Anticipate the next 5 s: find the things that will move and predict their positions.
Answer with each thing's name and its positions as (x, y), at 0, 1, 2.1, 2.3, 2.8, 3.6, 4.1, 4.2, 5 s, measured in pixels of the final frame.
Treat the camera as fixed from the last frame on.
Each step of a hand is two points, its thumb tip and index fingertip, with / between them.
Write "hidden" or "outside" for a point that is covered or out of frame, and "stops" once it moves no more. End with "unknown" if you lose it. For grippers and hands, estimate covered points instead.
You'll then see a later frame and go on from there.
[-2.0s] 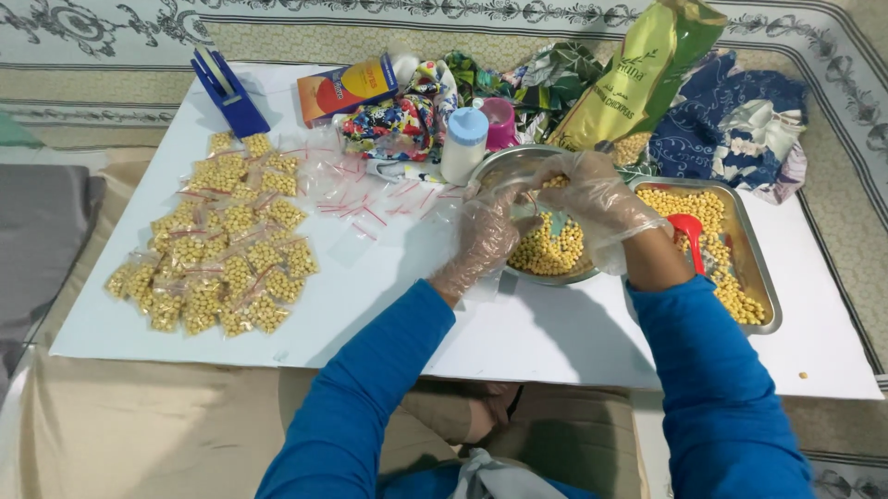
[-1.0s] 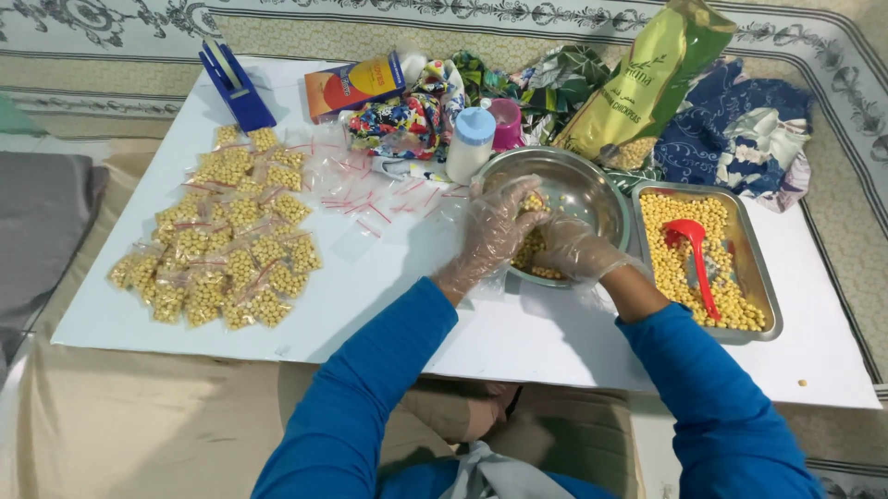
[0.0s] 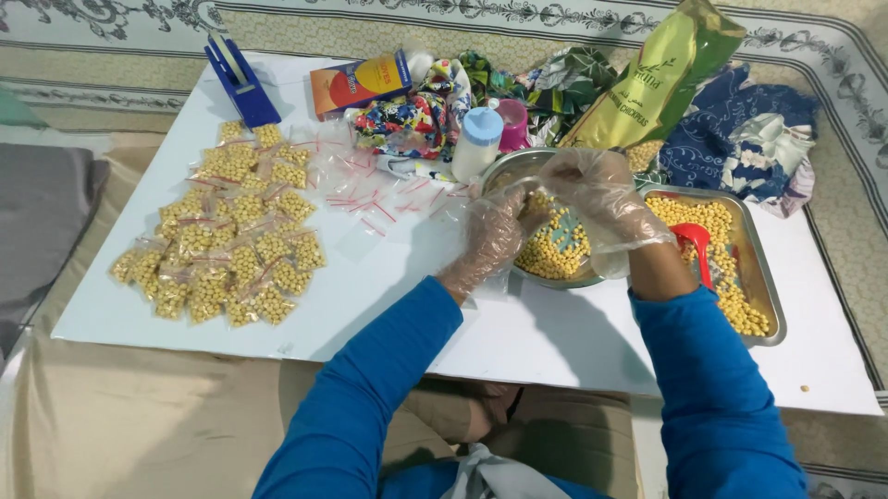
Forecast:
left hand: (553, 213)/(533, 180) (557, 215)/(537, 171) (545, 203)/(534, 178) (538, 201)/(530, 177) (541, 207)/(532, 185) (536, 213)/(529, 184) (546, 207)/(536, 183) (542, 200)/(535, 188) (541, 198)/(526, 190)
right hand: (546, 186)/(540, 171) (543, 199)/(542, 187) (542, 222)/(542, 203) (524, 256)/(543, 243) (544, 197)/(543, 179) (526, 203)/(530, 191) (538, 204)/(531, 192) (538, 202)/(538, 188) (539, 207)/(538, 211)

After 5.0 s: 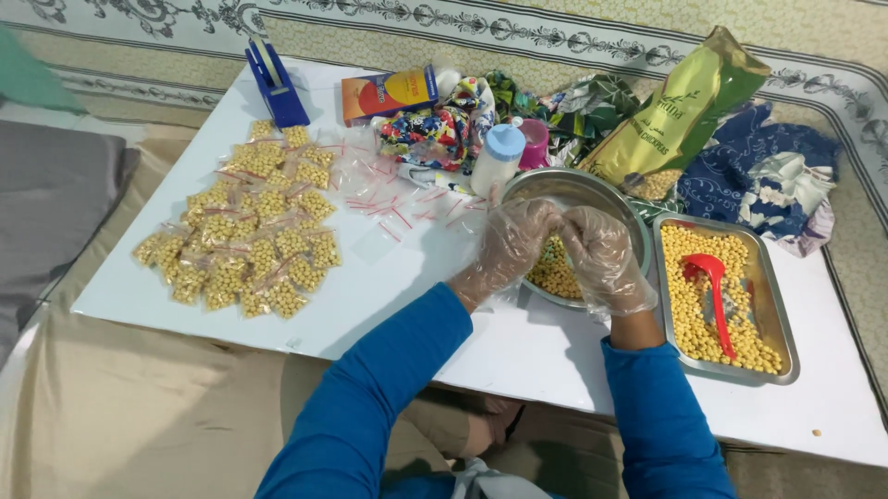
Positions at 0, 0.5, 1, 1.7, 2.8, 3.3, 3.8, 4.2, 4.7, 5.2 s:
small clear zip bag of chickpeas: (555, 223) (542, 242) (365, 275) (210, 235) hidden hidden hidden hidden hidden hidden
small clear zip bag with red seal: hidden hidden hidden hidden hidden hidden hidden (404, 218) (421, 208) (531, 202)
left hand: (560, 212)/(545, 204) (539, 241)/(538, 224) (344, 265)/(358, 267) (164, 249)/(159, 238) (218, 250)/(207, 228) (379, 226)/(367, 227) (401, 244)/(382, 209) (394, 232)/(372, 198) (418, 215)/(419, 189) (546, 213)/(532, 169)
right hand: (558, 221)/(556, 226) (544, 234)/(553, 266) (364, 263)/(400, 279) (245, 215)/(246, 203) (310, 209)/(299, 189) (417, 214)/(420, 214) (420, 223)/(415, 215) (416, 226)/(412, 215) (421, 213)/(415, 208) (537, 188)/(536, 179)

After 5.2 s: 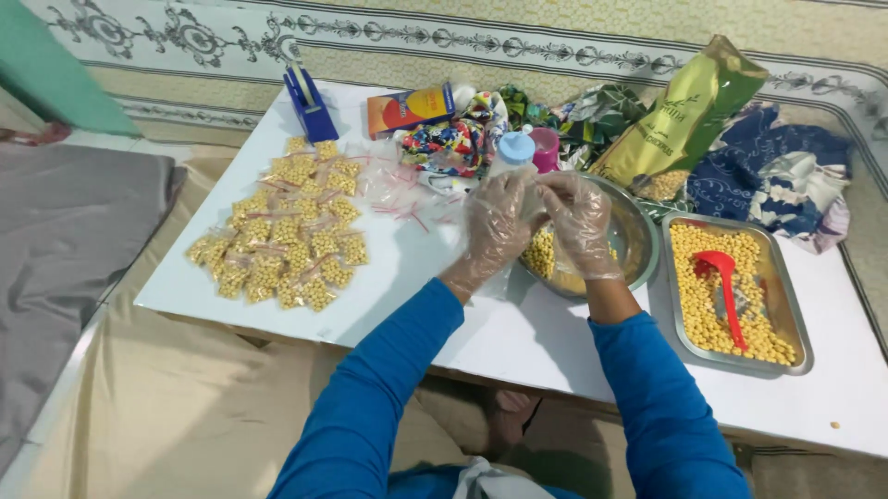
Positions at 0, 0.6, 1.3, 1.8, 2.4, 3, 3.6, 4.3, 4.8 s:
small clear zip bag with red seal: (531, 198) (584, 196) (584, 200) (579, 200) (580, 187) (578, 203) (581, 205) (578, 210) (574, 211)
left hand: (547, 209)/(532, 168) (596, 202)/(589, 166) (593, 206)/(575, 167) (593, 210)/(579, 164) (575, 192)/(576, 189) (574, 199)/(573, 198) (585, 208)/(579, 209) (579, 215)/(583, 183) (582, 214)/(569, 178)
right hand: (536, 185)/(534, 176) (578, 195)/(584, 185) (600, 188)/(595, 189) (592, 191)/(593, 191) (575, 196)/(580, 188) (566, 201)/(571, 197) (575, 199)/(578, 191) (574, 211)/(573, 210) (583, 206)/(584, 207)

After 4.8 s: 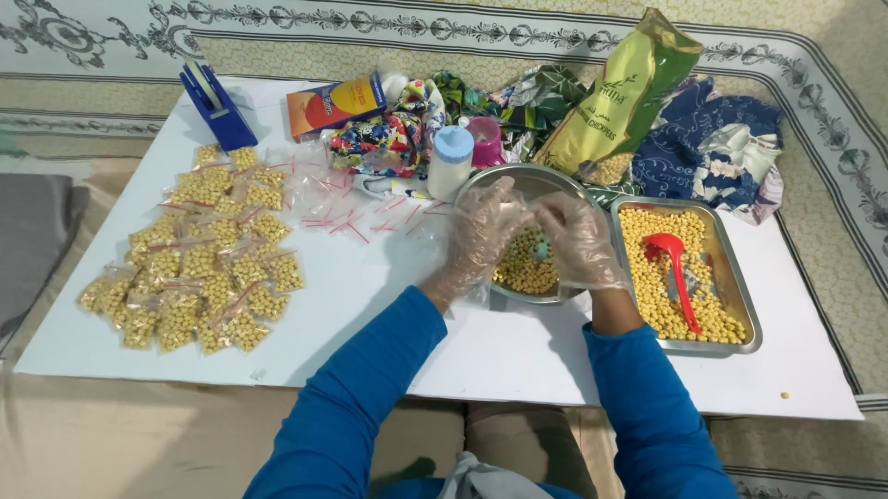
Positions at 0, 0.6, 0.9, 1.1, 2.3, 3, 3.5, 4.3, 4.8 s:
small clear zip bag with red seal: (519, 212) (503, 208) (506, 214) (507, 217) (515, 228) (515, 225) (517, 225) (514, 226) (492, 206)
left hand: (528, 214)/(510, 177) (526, 207)/(503, 170) (533, 220)/(512, 180) (526, 226)/(509, 192) (514, 240)/(504, 227) (519, 236)/(516, 215) (522, 238)/(515, 205) (524, 239)/(524, 205) (514, 195)/(492, 170)
right hand: (527, 208)/(529, 209) (508, 272)/(510, 250) (505, 277)/(512, 237) (507, 274)/(515, 255) (518, 220)/(509, 201) (523, 217)/(526, 195) (520, 217)/(522, 196) (516, 214)/(522, 190) (500, 257)/(501, 229)

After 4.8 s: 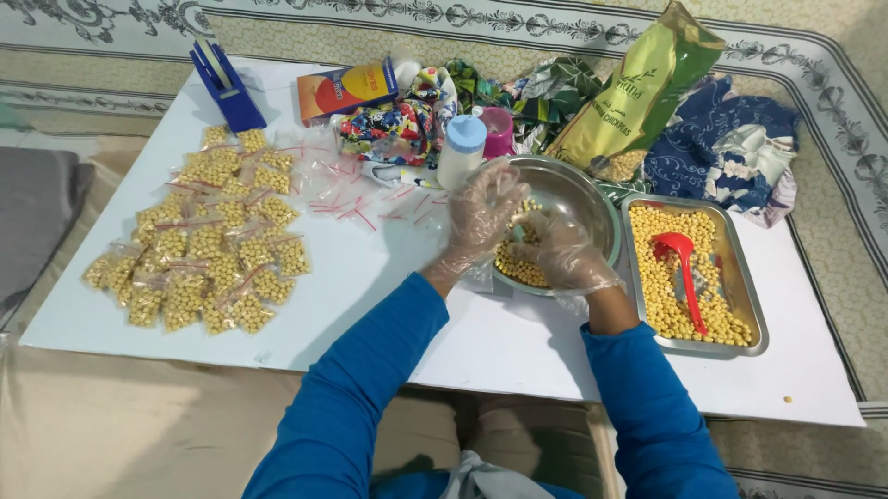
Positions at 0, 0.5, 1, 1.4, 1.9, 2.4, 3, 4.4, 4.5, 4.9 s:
small clear zip bag with red seal: (505, 197) (514, 200) (517, 211) (526, 215) (525, 218) (526, 209) (513, 202) (524, 215) (526, 209) (520, 206)
left hand: (528, 186)/(507, 160) (541, 200)/(526, 168) (532, 211)/(503, 192) (527, 227)/(518, 202) (532, 234)/(522, 215) (527, 217)/(520, 185) (533, 199)/(519, 163) (522, 229)/(518, 204) (531, 225)/(526, 182) (538, 215)/(518, 167)
right hand: (511, 248)/(513, 221) (516, 258)/(523, 238) (523, 255)/(534, 241) (528, 212)/(532, 200) (531, 208)/(529, 184) (538, 199)/(542, 178) (501, 263)/(502, 237) (533, 203)/(526, 190) (536, 200)/(534, 187) (519, 267)/(535, 226)

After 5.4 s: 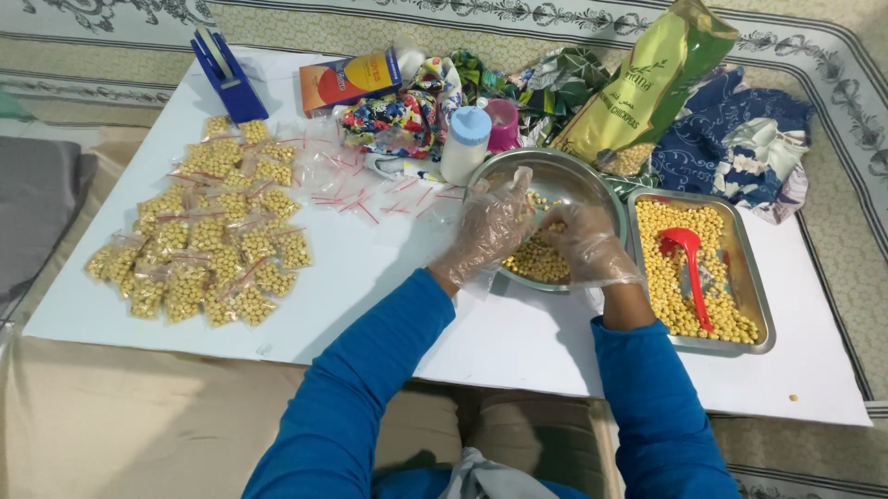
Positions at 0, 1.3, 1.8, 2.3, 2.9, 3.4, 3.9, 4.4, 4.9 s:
left hand: (535, 223)/(526, 168) (524, 230)/(527, 170) (530, 218)/(526, 163) (543, 211)/(530, 155) (543, 197)/(528, 155) (532, 183)/(534, 162) (543, 196)/(530, 186) (543, 193)/(532, 186) (537, 199)/(526, 202)
right hand: (546, 234)/(539, 225) (543, 209)/(528, 193) (550, 219)/(543, 216) (533, 242)/(537, 236) (522, 221)/(523, 200) (544, 211)/(537, 186) (524, 206)/(532, 186) (536, 200)/(543, 190) (536, 204)/(539, 199)

